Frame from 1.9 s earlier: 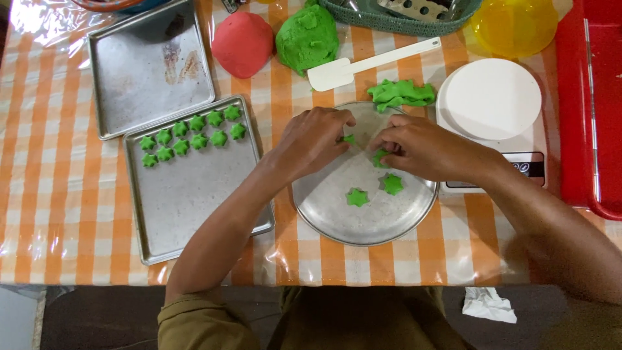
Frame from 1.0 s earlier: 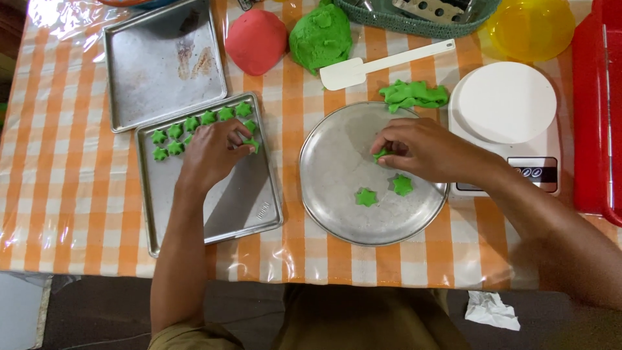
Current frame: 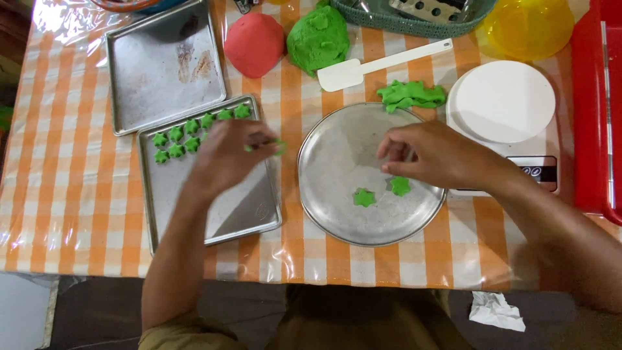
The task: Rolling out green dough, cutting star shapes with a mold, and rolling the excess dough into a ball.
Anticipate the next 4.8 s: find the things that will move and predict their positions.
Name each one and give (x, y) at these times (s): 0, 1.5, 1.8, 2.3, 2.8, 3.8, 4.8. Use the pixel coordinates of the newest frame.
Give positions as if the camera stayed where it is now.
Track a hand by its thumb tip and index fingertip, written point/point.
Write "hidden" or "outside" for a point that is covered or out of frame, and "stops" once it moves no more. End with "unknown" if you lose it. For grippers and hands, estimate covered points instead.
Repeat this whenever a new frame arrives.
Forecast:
green dough star: (278, 148) (229, 153) stops
green dough star: (399, 185) (367, 152) (354, 152) (204, 159) stops
green dough star: (363, 197) (363, 197) (363, 197) (359, 200) (362, 197) (316, 167) (192, 161)
left hand: (276, 152)/(276, 142) (349, 151)/(352, 136) (353, 155)/(353, 146) (195, 160)/(200, 151) (197, 153)/(196, 146) (320, 174)/(321, 163) (188, 158)/(187, 152)
right hand: (386, 175)/(385, 165) (370, 163)/(369, 131) (361, 168)/(363, 135) (354, 199)/(350, 189) (370, 210)/(361, 190) (359, 174)/(347, 162) (352, 179)/(340, 175)

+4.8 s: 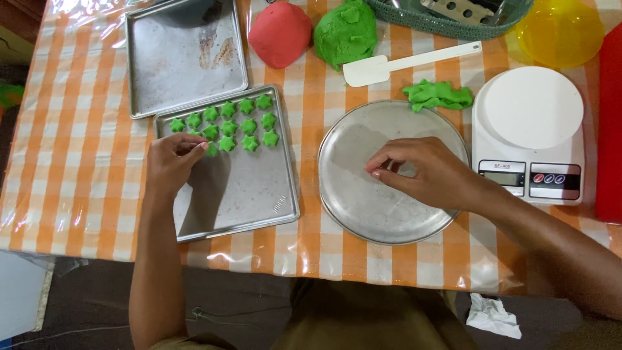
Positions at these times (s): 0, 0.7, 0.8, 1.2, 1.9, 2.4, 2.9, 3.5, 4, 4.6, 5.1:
green dough scrap lump: (437, 95) (437, 95) (437, 95) (423, 97) (469, 78) outside outside (596, 72) (606, 68) (591, 74) (556, 95)
left hand: (207, 145)/(205, 139) (336, 172)/(332, 153) (359, 181)/(358, 152) (393, 147)/(398, 115) (449, 99)/(452, 78) (509, 220)/(542, 177) (522, 221)/(548, 174) (462, 294)/(467, 280) (458, 297)/(474, 283) (460, 292)/(486, 277) (457, 293)/(499, 275)
right hand: (380, 176)/(368, 171) (399, 190)/(387, 166) (417, 146)/(410, 128) (446, 100)/(425, 80) (479, 70)/(443, 46) outside (577, 6)/(589, 4) (553, 99)/(542, 53) (555, 98)/(556, 59) (544, 110)/(539, 75) (537, 104)/(530, 75)

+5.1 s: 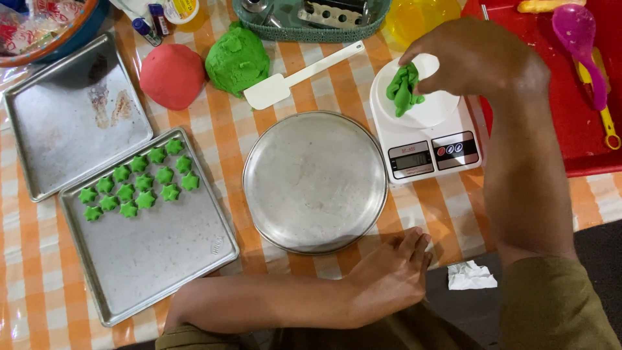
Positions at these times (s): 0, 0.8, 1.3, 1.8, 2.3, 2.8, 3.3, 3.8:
white spatula: (299, 76) (299, 76) (293, 83) (282, 32) (254, 50) (273, 49) (284, 53) (287, 60)
left hand: (408, 277)/(436, 249) (410, 281)/(401, 287) (229, 86)/(205, 93) (260, 49)/(232, 68) (247, 84)/(234, 89) (247, 98)/(244, 105) (243, 95)/(235, 115) (262, 84)/(255, 98)
right hand: (417, 89)/(405, 64) (408, 70)/(412, 31) (310, 86)/(297, 72) (321, 4)/outside (291, 18)/(283, 38) (268, 59)/(276, 89) (295, 50)/(289, 58) (291, 64)/(287, 72)

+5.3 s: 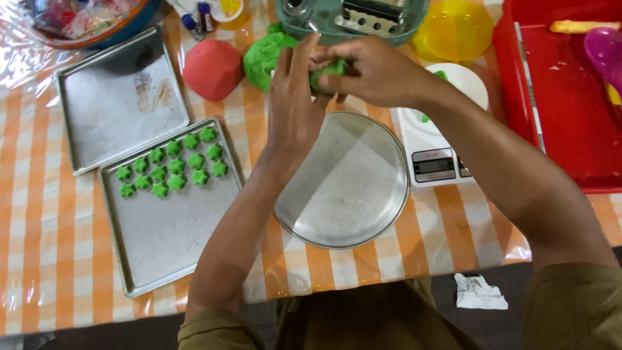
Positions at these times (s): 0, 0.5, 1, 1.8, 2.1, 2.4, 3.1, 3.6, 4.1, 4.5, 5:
green dough scrap lump: (437, 80) (437, 80) (437, 80) (437, 80) (437, 80) (446, 86) (445, 90) (419, 95) (285, 90) (335, 92) (352, 85)
small green dough piece: (329, 74) (474, 91) (472, 95) (472, 95) (472, 95) hidden hidden hidden hidden hidden hidden
left hand: (326, 84)/(318, 36) (335, 88)/(328, 60) (279, 108)/(275, 121) (276, 124)/(278, 130) (276, 123)/(278, 130) (275, 123)/(278, 131) (331, 108)/(319, 100) (338, 97)/(342, 99) (297, 58)/(313, 49) (332, 86)/(349, 73) (333, 125)/(317, 48)
right hand: (317, 82)/(301, 65) (475, 98)/(468, 83) (488, 61)/(482, 57) (469, 72)/(486, 51) (464, 78)/(480, 54) (425, 110)/(436, 70) (445, 112)/(437, 86) (434, 116)/(419, 94) (347, 66)/(348, 40) (332, 107)/(307, 46) (314, 87)/(301, 78)

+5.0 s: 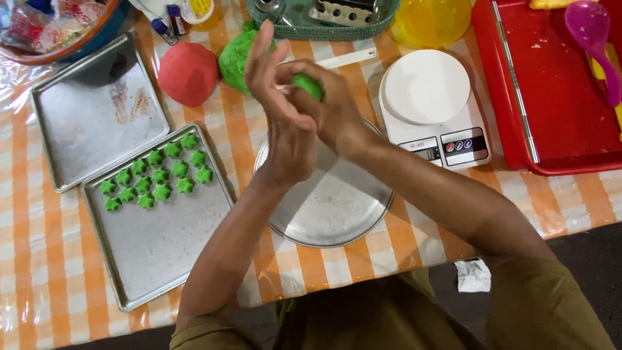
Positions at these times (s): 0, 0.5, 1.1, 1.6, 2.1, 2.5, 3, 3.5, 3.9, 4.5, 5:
green dough scrap lump: (307, 87) (333, 52) (308, 72) (324, 84) (326, 92) (243, 88) (287, 131) (281, 125) (279, 115) (277, 102) (306, 112)
round metal plate: (325, 180) (328, 176) (312, 167) (303, 172) stops
left hand: (304, 126)/(282, 47) (319, 182)/(302, 107) (298, 131)/(275, 77) (317, 82)/(308, 45) (345, 113)/(313, 52) (261, 64)/(263, 40) (299, 87)/(310, 133) (291, 101)/(282, 69) (282, 92)/(302, 58) (240, 62)/(260, 32) (305, 113)/(295, 67)
right hand: (287, 86)/(273, 77) (302, 44)/(314, 49) (294, 67)/(297, 30) (320, 53)/(304, 54) (338, 38)/(333, 62) (271, 100)/(262, 47) (335, 60)/(297, 46) (302, 102)/(301, 148) (300, 78)/(311, 127) (275, 125)/(259, 77) (313, 102)/(268, 53)

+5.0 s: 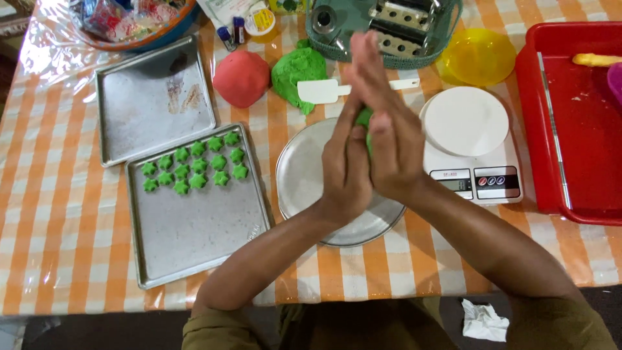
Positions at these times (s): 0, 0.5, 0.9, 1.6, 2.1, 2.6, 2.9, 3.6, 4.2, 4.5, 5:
green dough scrap lump: (365, 124) (352, 126) (329, 140) (327, 117) (327, 105) (321, 97) (296, 90) (310, 156) (311, 151) (329, 138) (363, 169)
left hand: (358, 127)/(356, 84) (338, 132)/(351, 63) (305, 115)/(308, 48) (347, 102)/(368, 93) (284, 80)/(312, 57) (257, 82)/(305, 54) (229, 84)/(279, 52) (259, 142)/(263, 54) (258, 91)/(315, 64) (307, 86)/(347, 82) (378, 145)/(371, 81)
right hand: (380, 116)/(349, 68) (361, 122)/(361, 67) (335, 159)/(340, 81) (351, 110)/(364, 38) (435, 53)/(461, 34) (406, 66)/(393, 50) (315, 188)/(297, 129) (309, 182)/(309, 111) (304, 163)/(309, 115) (324, 138)/(322, 93) (397, 108)/(394, 45)

